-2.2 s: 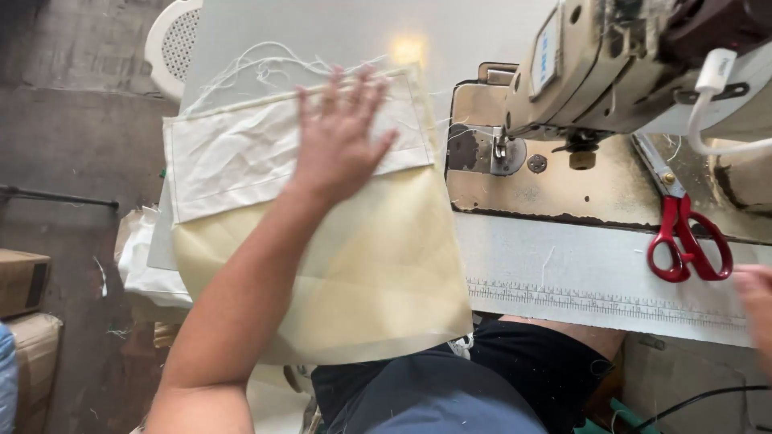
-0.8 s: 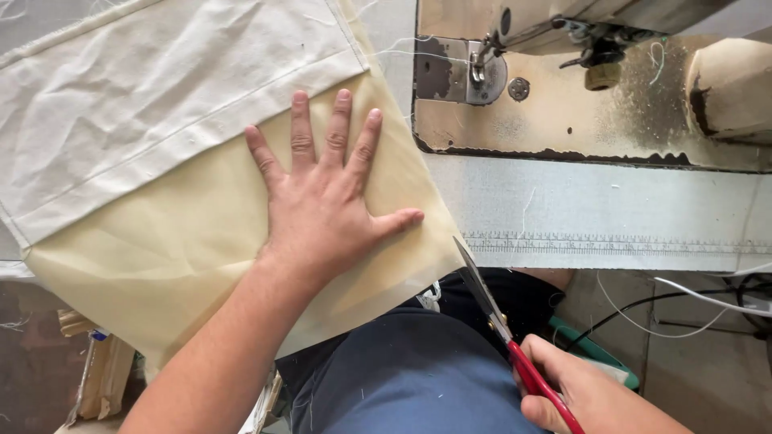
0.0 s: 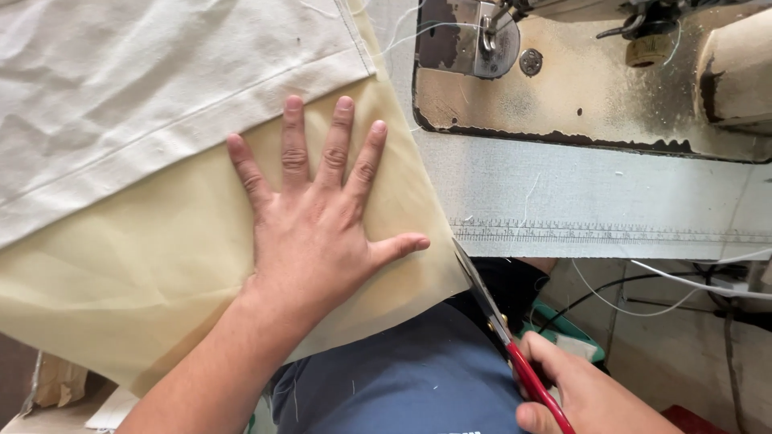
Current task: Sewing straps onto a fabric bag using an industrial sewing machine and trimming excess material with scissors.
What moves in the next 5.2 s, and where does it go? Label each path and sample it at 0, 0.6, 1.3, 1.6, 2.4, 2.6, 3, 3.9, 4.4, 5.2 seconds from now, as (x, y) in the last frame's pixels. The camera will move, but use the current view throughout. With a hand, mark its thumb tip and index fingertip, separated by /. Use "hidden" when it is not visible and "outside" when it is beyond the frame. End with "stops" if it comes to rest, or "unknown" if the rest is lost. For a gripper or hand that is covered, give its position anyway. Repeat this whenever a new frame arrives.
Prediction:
cream fabric bag panel with pocket and green straps: (205, 181) (194, 186) (206, 186) (203, 182) (198, 207) (195, 211) (210, 248) (207, 273) (211, 278) (55, 196)
red-handled scissors: (509, 344) (486, 323) (468, 284) (465, 288) (449, 269) (448, 263) (443, 282) (428, 264) (421, 251) (496, 253)
left hand: (430, 245)/(381, 117) (433, 254)/(383, 128) (351, 39)/outside (347, 67)/outside (352, 117)/(321, 15) (350, 116)/(321, 15) (357, 170)/(326, 66) (367, 210)/(330, 108) (371, 225)/(329, 120) (187, 153)/(38, 69)
right hand: (510, 407)/(491, 385) (480, 388)/(505, 374) (455, 342)/(493, 337) (463, 350)/(488, 344) (443, 333)/(464, 325) (442, 322)/(463, 319) (441, 344)/(458, 339) (425, 331)/(442, 322) (417, 313)/(429, 304) (506, 302)/(532, 296)

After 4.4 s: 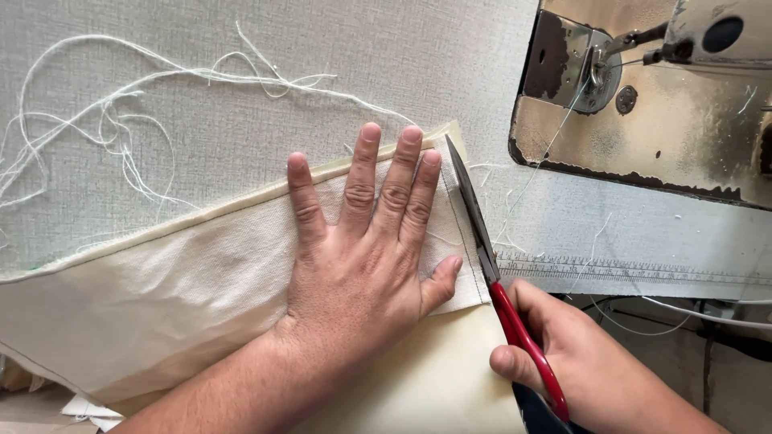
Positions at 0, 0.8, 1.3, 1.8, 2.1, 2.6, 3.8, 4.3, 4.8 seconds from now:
cream fabric bag panel with pocket and green straps: (289, 313) (126, 221) (116, 225) (198, 291) (195, 281) (192, 265) (71, 68) outside (227, 94)
red-handled scissors: (496, 286) (576, 307) (545, 248) (458, 336) (409, 304) (304, 271) outside stops
thin cream fabric strip: hidden (488, 206) (488, 206) (488, 206) (488, 206) (488, 206) (488, 206) (661, 263) (671, 205)
tangle of white threads: (127, 108) (127, 108) (127, 108) (127, 108) (127, 108) (127, 108) (127, 108) (695, 136) (743, 116)
left hand: (459, 261)/(438, 148) (290, 180)/(109, 57) (295, 236)/(177, 88) (352, 255)/(197, 127) (356, 253)/(208, 129) (372, 253)/(213, 148) outside (386, 7)/outside (378, 292)/(423, 213)
right hand: (495, 355)/(488, 335) (571, 341)/(589, 333) (535, 272)/(567, 274) (478, 355)/(495, 334) (423, 328)/(477, 324) (367, 291)/(408, 295) (487, 143)/(498, 56) (634, 137)/(654, 119) (703, 89)/(692, 84)

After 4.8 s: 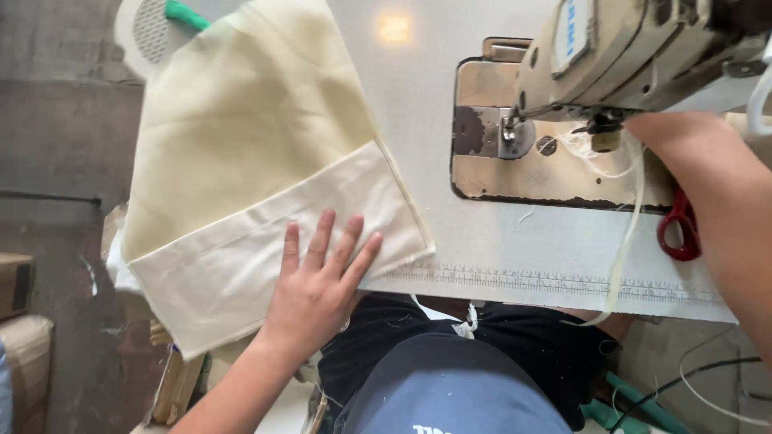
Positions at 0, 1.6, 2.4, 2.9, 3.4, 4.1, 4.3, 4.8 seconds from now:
cream fabric bag panel with pocket and green straps: (271, 181) (198, 314) (329, 203) (341, 196) (354, 208) (378, 208) stops
left hand: (369, 301)/(380, 237) outside (329, 146)/(308, 86) (337, 120)/(324, 91) (431, 177)/(441, 156) (486, 228)/(498, 155) (488, 220)/(499, 149) (486, 220)/(500, 147)
right hand: (617, 135)/(613, 133) (503, 209)/(493, 187) (550, 261)/(550, 244) (441, 251)/(439, 196) (441, 285)/(454, 222) (473, 287)/(490, 215) (475, 281)/(492, 207) (514, 168)/(521, 115)

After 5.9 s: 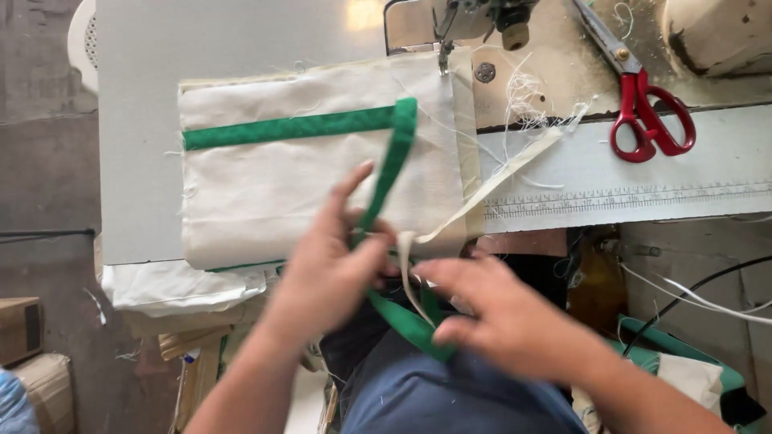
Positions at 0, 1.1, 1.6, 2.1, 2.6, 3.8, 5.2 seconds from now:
cream fabric bag panel with pocket and green straps: (328, 169) (327, 188) (326, 183) (323, 166) (322, 165) (322, 166) (314, 152)
thin cream fabric strip: (489, 187) (489, 187) (489, 187) (634, 42) (588, 29) stops
tangle of white threads: (526, 99) (526, 99) (526, 99) (591, 32) (566, 46) stops
left hand: (385, 243)/(374, 166) (336, 194)/(263, 122) (458, 200)/(443, 131) (459, 206)/(443, 133) (456, 206)/(442, 133) (457, 207)/(439, 136) (454, 143)/(434, 76)
right hand: (440, 331)/(416, 270) (436, 283)/(429, 281) (442, 293)/(459, 311) (466, 122)/(465, 63) (458, 64)/(464, 61) (458, 97)/(465, 91) (448, 144)/(443, 97)

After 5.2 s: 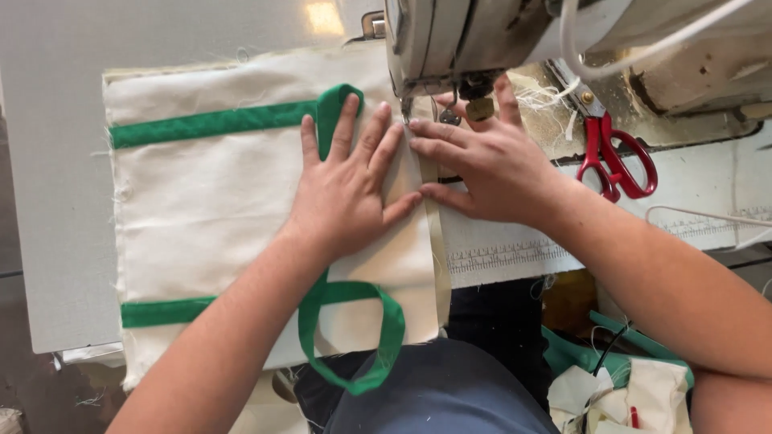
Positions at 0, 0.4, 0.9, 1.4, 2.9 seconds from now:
cream fabric bag panel with pocket and green straps: (275, 211) (285, 226) (283, 214) (281, 202) (276, 156)
left hand: (425, 193)/(400, 120) (388, 270)/(354, 197) (430, 280)/(417, 208) (427, 270)/(414, 196) (424, 246)/(405, 164)
right hand: (419, 194)/(410, 144) (455, 347)/(465, 305) (431, 324)/(418, 329) (451, 309)/(430, 284) (455, 282)/(428, 260)

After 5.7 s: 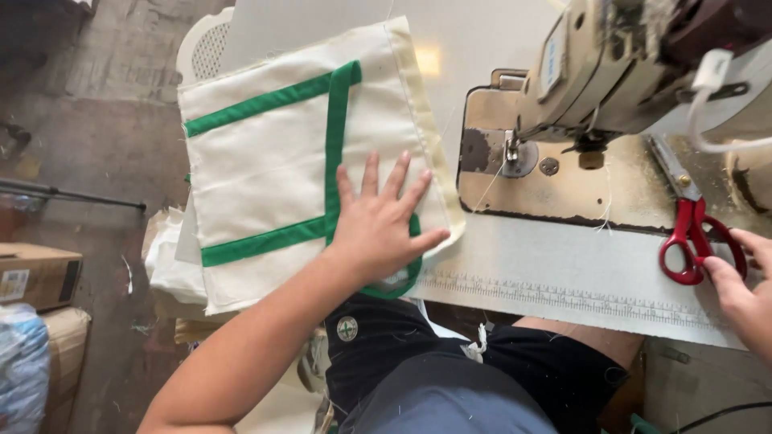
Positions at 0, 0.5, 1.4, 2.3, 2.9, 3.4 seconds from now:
cream fabric bag panel with pocket and green straps: (316, 169) (309, 176) (295, 200) (297, 204) (314, 218) (319, 245)
red-handled scissors: (690, 207) (696, 206) (509, 321) (506, 337) (503, 357) (502, 360)
left hand: (451, 231)/(430, 170) (448, 219)/(423, 150) (461, 255)/(419, 176) (415, 186)/(376, 117) (422, 237)/(386, 153) (421, 277)/(386, 188)
right hand: (711, 258)/(733, 229) (694, 257)/(705, 242) (492, 355)/(518, 372) (490, 372)/(510, 385) (477, 381)/(470, 383) (478, 399)/(503, 409)

